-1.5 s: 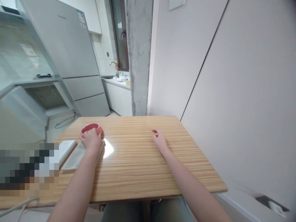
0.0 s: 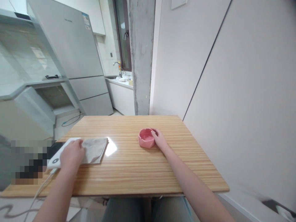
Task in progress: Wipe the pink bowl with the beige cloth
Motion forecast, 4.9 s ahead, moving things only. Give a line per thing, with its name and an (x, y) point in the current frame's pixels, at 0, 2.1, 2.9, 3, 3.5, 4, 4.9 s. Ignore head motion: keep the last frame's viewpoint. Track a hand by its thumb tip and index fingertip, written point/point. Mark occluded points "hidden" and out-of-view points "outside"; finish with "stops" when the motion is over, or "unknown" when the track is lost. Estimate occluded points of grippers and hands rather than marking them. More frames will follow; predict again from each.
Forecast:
pink bowl: (147, 138) (155, 129) (153, 133) (153, 132) (151, 129) stops
beige cloth: (91, 150) (149, 130) (149, 136) (143, 132) (144, 131) (144, 131) (147, 135)
left hand: (83, 143)/(85, 141) (151, 139)/(155, 136) (152, 142)/(153, 143) (148, 138)/(150, 137) (147, 138)/(149, 137) (146, 138)/(149, 137) (150, 141)/(152, 138)
right hand: (151, 131)/(149, 129) (156, 129)/(158, 125) (154, 130)/(154, 125) unknown

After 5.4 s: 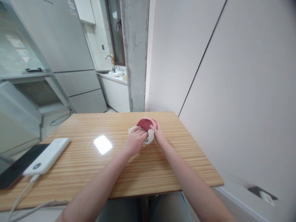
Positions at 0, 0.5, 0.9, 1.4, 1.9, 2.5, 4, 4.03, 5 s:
beige cloth: (144, 135) (142, 133) (146, 136) (148, 137) (146, 136) (146, 135) (146, 136) (146, 134) (140, 125)
left hand: (143, 140)/(149, 138) (143, 138)/(147, 134) (144, 140)/(150, 137) (144, 140)/(150, 136) (143, 140)/(148, 135) (143, 139)/(149, 134) (144, 140)/(147, 135) (144, 138)/(146, 132) (141, 134)/(143, 124)

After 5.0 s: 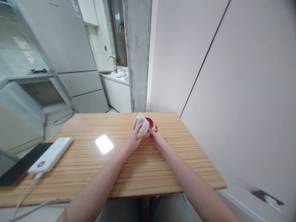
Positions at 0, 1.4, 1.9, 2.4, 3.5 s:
pink bowl: hidden hidden (155, 137) (150, 131) (149, 130)
beige cloth: (142, 126) (146, 130) (150, 134) (146, 130) (146, 128)
left hand: (143, 135)/(145, 124) (147, 139)/(150, 132) (149, 141)/(152, 139) (146, 136)/(148, 137) (146, 134)/(148, 132)

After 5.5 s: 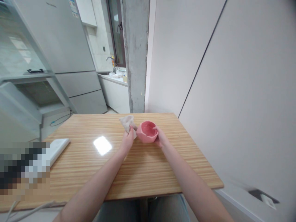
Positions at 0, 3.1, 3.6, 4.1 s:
pink bowl: (148, 132) (144, 132) (143, 134) (141, 129)
beige cloth: (129, 125) hidden (136, 124) (132, 123)
right hand: (152, 128)/(149, 125) (146, 128)/(146, 126) (146, 127)/(142, 127) (147, 125)/(142, 124)

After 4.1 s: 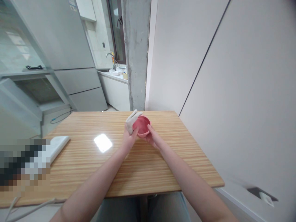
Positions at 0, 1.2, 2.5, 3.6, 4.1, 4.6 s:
pink bowl: (142, 126) (144, 132) (144, 133) (148, 129) (144, 127) (147, 129)
beige cloth: (132, 120) hidden hidden (136, 126) (131, 126) (132, 125)
right hand: (148, 123)/(142, 122) (146, 127)/(145, 125) (148, 125)/(145, 126) (153, 124)/(150, 123) (149, 123)/(145, 124) (152, 124)/(150, 124)

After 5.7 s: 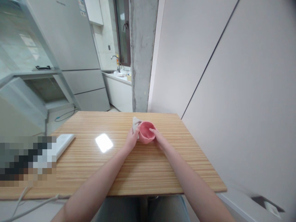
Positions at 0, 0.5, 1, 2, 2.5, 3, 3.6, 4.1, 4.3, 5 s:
pink bowl: (147, 133) (149, 129) (154, 127) (148, 132) (172, 122) (180, 127) stops
beige cloth: (136, 125) (137, 126) (146, 137) (137, 132) (143, 134) (145, 134) (145, 129) (150, 137) (147, 138) (142, 132)
left hand: (140, 125)/(142, 122) (146, 129)/(142, 121) (150, 132)/(150, 129) (144, 128)/(143, 124) (144, 131)/(142, 128) (145, 133)/(143, 129) (139, 126)/(143, 125) (143, 128)/(142, 125) (146, 130)/(148, 130) (129, 122)/(131, 122)
right hand: (149, 128)/(147, 126) (156, 123)/(152, 124) (161, 124)/(159, 123) (151, 126)/(152, 124) (177, 121)/(175, 118) (186, 125)/(184, 125) (178, 120)/(179, 117) (149, 129)/(150, 128) (144, 135)/(147, 133) (158, 128)/(156, 126)

